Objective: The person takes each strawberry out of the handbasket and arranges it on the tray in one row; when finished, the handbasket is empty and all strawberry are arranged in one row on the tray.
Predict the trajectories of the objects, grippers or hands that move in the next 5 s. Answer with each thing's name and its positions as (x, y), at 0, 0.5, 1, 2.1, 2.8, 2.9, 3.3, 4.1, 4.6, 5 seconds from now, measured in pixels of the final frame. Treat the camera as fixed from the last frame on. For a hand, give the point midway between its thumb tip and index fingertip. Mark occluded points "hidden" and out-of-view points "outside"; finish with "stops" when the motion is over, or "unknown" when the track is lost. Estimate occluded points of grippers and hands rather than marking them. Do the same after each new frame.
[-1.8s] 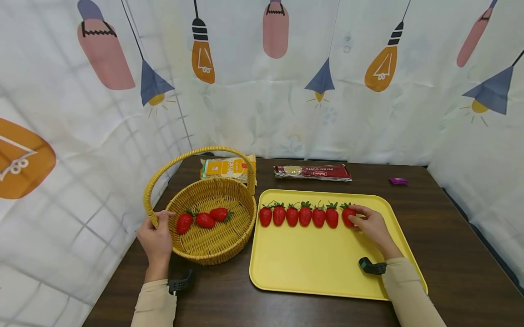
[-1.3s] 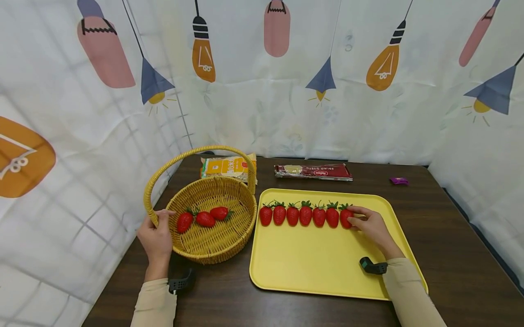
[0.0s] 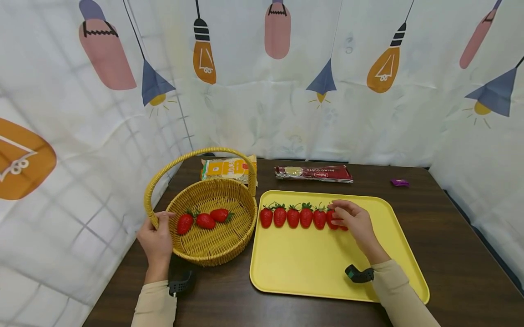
red strawberry: (219, 215) (219, 215) (219, 215) (219, 215) (219, 215) (219, 215) (217, 217) (212, 234) (210, 249) (207, 252)
right hand: (328, 206) (274, 211) (241, 207) (208, 205) (205, 207) (204, 210) (203, 219) (201, 236) (200, 250) (197, 256)

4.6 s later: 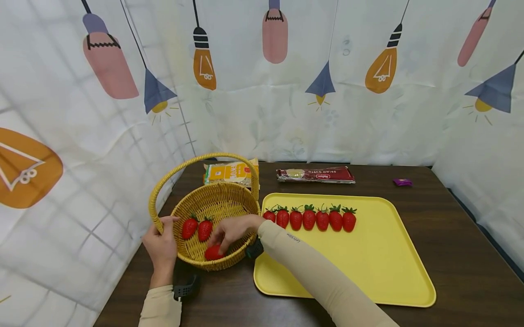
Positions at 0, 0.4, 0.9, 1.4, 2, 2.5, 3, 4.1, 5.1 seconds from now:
red strawberry: (214, 253) (211, 255) (212, 253) (215, 234) (243, 214) (273, 211) (297, 214) (347, 200) (370, 218)
right hand: (204, 253) (201, 259) (200, 254) (203, 236) (230, 214) (265, 208) (289, 205) (340, 194) (362, 212)

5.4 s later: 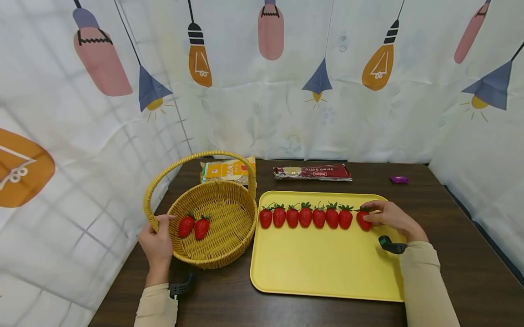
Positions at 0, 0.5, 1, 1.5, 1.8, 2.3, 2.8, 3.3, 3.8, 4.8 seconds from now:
red strawberry: (201, 228) (201, 228) (201, 228) (201, 228) (201, 228) (201, 228) (201, 228) (201, 228) (201, 229) (199, 253)
right hand: (357, 214) (353, 213) (355, 209) (351, 193) (308, 195) (243, 203) (216, 211) (201, 218) (193, 224) (186, 257)

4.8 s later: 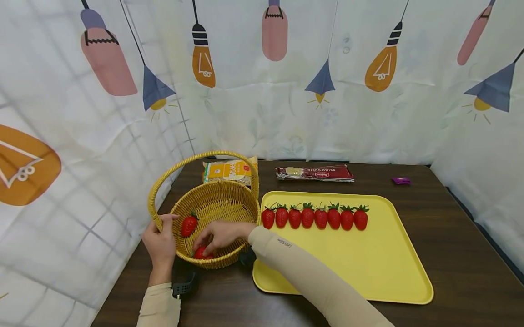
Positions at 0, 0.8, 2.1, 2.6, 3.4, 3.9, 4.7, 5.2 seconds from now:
red strawberry: (202, 253) (205, 246) (275, 216) (308, 221) (347, 219) (375, 212) (380, 219) (378, 219)
right hand: (189, 256) (192, 251) (263, 216) (295, 220) (338, 215) (368, 207) (375, 213) (375, 214)

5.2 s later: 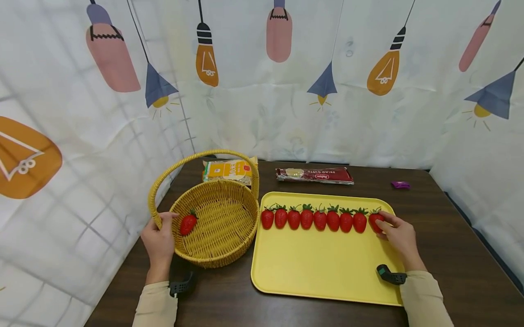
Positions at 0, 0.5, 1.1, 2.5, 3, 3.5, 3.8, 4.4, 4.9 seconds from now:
red strawberry: (187, 223) (187, 223) (187, 223) (187, 223) (187, 223) (188, 224) (188, 224) (186, 235) (191, 248)
right hand: (374, 217) (373, 218) (378, 211) (200, 220) (183, 218) (181, 220) (178, 221) (170, 236) (174, 254)

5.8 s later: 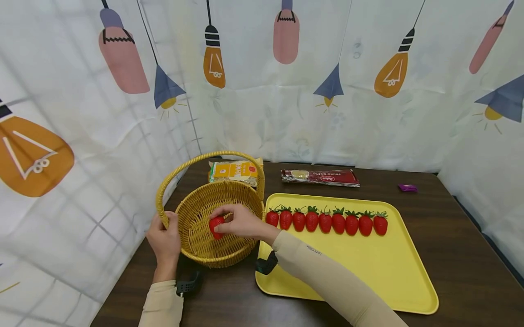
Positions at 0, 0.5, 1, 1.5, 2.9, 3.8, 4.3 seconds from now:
red strawberry: (217, 226) (231, 223) (261, 216) (297, 218) (368, 217) (400, 224) (397, 224)
right hand: (203, 227) (217, 222) (250, 212) (286, 214) (364, 212) (397, 219) (394, 221)

